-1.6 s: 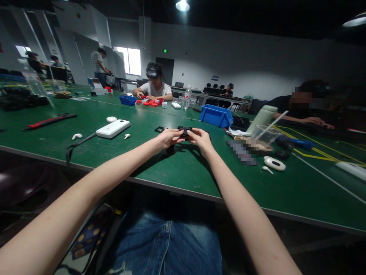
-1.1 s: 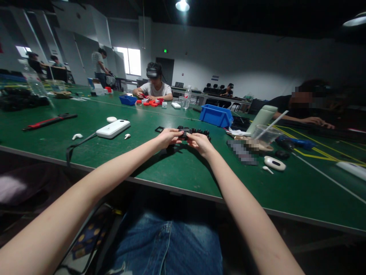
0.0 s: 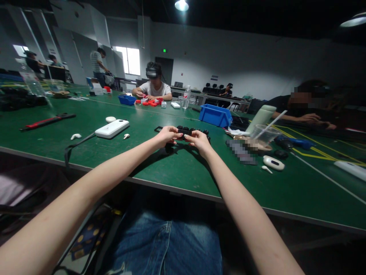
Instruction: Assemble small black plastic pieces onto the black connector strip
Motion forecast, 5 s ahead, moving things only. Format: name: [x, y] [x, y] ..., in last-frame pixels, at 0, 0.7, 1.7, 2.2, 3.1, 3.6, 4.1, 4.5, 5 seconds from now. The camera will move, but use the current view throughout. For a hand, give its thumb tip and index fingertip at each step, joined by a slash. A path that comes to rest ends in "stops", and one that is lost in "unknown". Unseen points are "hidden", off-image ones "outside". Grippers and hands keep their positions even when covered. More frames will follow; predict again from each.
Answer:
left hand: [185, 135]/[179, 133] [181, 120]/[183, 130] [180, 132]/[180, 128] [182, 132]/[181, 131] [182, 129]/[182, 130] [180, 121]/[181, 129] [181, 128]/[179, 128] [184, 132]/[182, 129] [182, 135]/[180, 131]
right hand: [182, 136]/[189, 135] [189, 132]/[192, 130] [191, 134]/[189, 131] [187, 137]/[187, 135] [189, 135]/[188, 134] [189, 135]/[186, 132] [189, 131]/[188, 128] [184, 135]/[188, 134] [183, 138]/[189, 137]

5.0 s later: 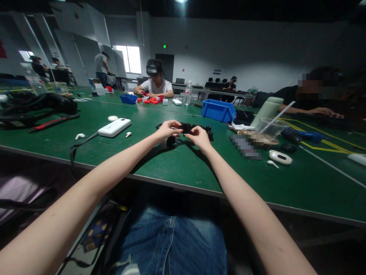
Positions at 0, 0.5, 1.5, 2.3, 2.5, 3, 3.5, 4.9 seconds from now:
left hand: [184, 131]/[181, 128] [185, 123]/[184, 127] [181, 125]/[182, 123] [172, 113]/[172, 114] [165, 112]/[165, 111] [163, 132]/[167, 128] [164, 129]/[166, 124] [187, 134]/[187, 127]
right hand: [185, 135]/[191, 133] [190, 133]/[191, 132] [189, 130]/[190, 127] [191, 131]/[190, 128] [193, 130]/[194, 129] [194, 130]/[194, 130] [194, 131]/[193, 130] [189, 133]/[189, 131]

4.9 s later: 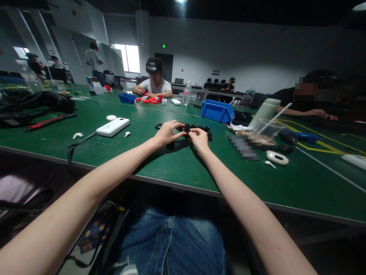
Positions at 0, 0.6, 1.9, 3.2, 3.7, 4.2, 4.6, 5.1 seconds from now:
black plastic connector housing: [170, 145] [170, 145] [170, 145] [173, 140] [183, 137] [185, 138] [184, 138] [187, 135]
black square plastic frame: [159, 126] [159, 126] hidden hidden hidden [161, 126] [160, 125] [171, 116]
left hand: [186, 134]/[186, 127] [185, 135]/[184, 128] [176, 130]/[180, 128] [169, 130]/[168, 127] [170, 132]/[170, 129] [164, 130]/[161, 127] [158, 129]/[159, 128] [169, 112]/[168, 115]
right hand: [188, 133]/[188, 131] [188, 133]/[187, 131] [198, 129]/[197, 128] [171, 144]/[170, 141] [181, 141]/[182, 135] [182, 142]/[183, 135] [181, 143]/[183, 137] [183, 139]/[183, 132]

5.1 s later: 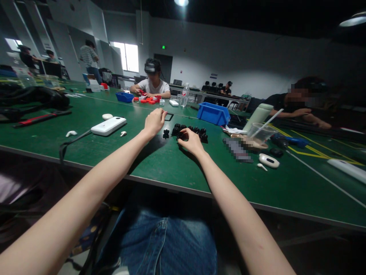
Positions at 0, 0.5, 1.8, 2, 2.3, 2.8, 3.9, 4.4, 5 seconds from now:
black plastic connector housing: [183, 136] [188, 131] [184, 127] [185, 129] stops
black square plastic frame: [168, 117] [188, 125] [184, 121] [185, 124] [185, 124] [184, 125] hidden hidden hidden
left hand: [166, 113]/[165, 115] [186, 126]/[187, 127] [185, 126]/[181, 124] [185, 123]/[181, 123] [185, 124]/[181, 124] [185, 126]/[181, 127] [187, 131]/[186, 128] [184, 128]/[185, 129] [182, 125]/[183, 130]
right hand: [179, 140]/[179, 133] [183, 130]/[187, 128] [186, 125]/[190, 125] [187, 124]/[191, 122] [185, 126]/[189, 124] [185, 127]/[185, 122] [186, 125]/[187, 127] [191, 127]/[190, 125] [185, 127]/[188, 128]

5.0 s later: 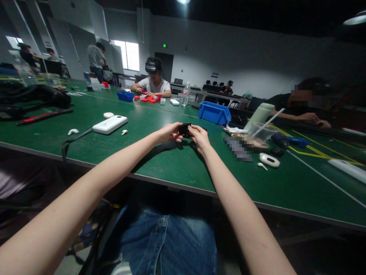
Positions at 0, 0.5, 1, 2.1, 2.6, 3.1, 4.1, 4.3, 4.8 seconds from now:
left hand: [183, 124]/[184, 129] [189, 126]/[185, 134] [186, 121]/[182, 134] [186, 124]/[177, 136] [187, 129]/[176, 137] [189, 135]/[182, 140] [188, 131]/[187, 127] stops

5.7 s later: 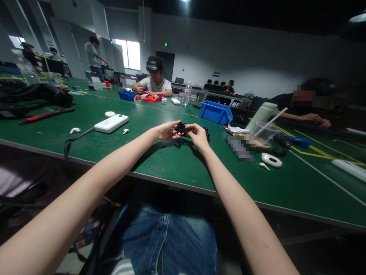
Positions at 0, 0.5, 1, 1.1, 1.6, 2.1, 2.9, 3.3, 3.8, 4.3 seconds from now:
black plastic connector housing: [182, 128] [184, 130] [184, 130] [185, 129] [186, 128] [185, 128] [186, 129] [187, 129] [187, 129] [189, 126]
left hand: [181, 121]/[183, 128] [182, 126]/[185, 128] [184, 127]/[188, 125] [185, 128]/[188, 124] [186, 127]/[187, 124] [185, 127]/[186, 124] [187, 131]/[188, 123] [187, 133]/[189, 127] [185, 127]/[187, 124] [183, 122]/[185, 121]
right hand: [187, 132]/[186, 128] [188, 133]/[188, 127] [188, 127]/[189, 127] [187, 128]/[188, 127] [187, 129]/[188, 126] [188, 126]/[189, 125] [187, 123]/[187, 126] [188, 123]/[188, 127] [189, 124]/[191, 126] [195, 119]/[197, 123]

